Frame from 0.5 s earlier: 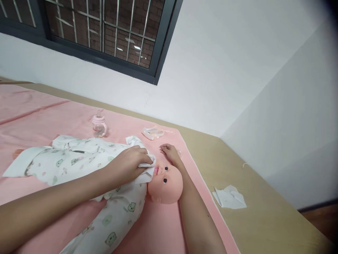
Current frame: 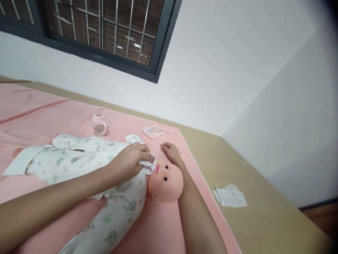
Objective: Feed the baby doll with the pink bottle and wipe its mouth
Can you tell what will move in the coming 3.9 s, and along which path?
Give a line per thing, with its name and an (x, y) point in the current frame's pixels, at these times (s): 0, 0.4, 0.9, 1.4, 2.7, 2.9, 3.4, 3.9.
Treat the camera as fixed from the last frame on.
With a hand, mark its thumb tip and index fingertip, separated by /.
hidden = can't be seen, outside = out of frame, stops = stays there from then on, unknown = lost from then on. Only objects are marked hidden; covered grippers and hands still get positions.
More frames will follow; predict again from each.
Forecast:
left hand: (138, 162)/(153, 167) (138, 161)/(153, 166) (137, 162)/(153, 169) (137, 167)/(154, 174) (134, 167)/(138, 176) (134, 164)/(139, 174) (136, 161)/(142, 170) (136, 161)/(145, 168)

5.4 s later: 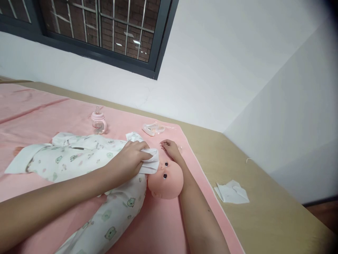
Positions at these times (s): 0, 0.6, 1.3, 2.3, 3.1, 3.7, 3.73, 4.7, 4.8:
folded white tissue: (151, 162) (146, 158) (132, 142) (159, 133) (160, 123) (156, 125) (157, 125) (155, 128) (155, 128)
left hand: (136, 158)/(145, 165) (134, 155)/(144, 164) (123, 137)/(128, 146) (114, 113)/(119, 106) (95, 119)/(89, 109) stops
right hand: (164, 144)/(161, 144) (163, 144)/(161, 144) (161, 128)/(158, 125) (167, 126)/(168, 125) (162, 118)/(161, 115) (163, 127)/(164, 119) (163, 127)/(164, 119) (182, 141)/(182, 139) (179, 144)/(183, 140)

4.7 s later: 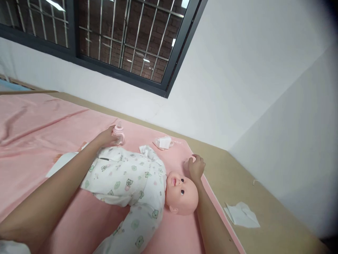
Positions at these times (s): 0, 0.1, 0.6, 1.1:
pink baby bottle: (118, 134) (118, 134) (118, 135) (133, 131)
right hand: (192, 159)/(191, 156) (188, 161)/(191, 157) (184, 164)/(193, 160) unknown

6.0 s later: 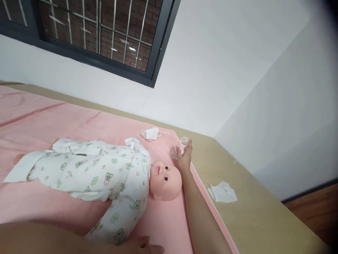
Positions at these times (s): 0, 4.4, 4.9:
right hand: (179, 148)/(191, 138) (163, 153)/(159, 150) (181, 142)/(192, 136)

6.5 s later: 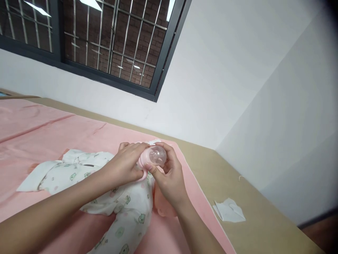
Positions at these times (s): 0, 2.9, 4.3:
pink baby bottle: (145, 159) (106, 138) hidden
clear plastic bottle cap: (157, 155) (105, 131) hidden
left hand: (140, 169)/(153, 151) (109, 142)/(107, 138) (120, 139)/(112, 126)
right hand: (145, 164)/(154, 145) (174, 164)/(181, 159) (176, 163)/(182, 158)

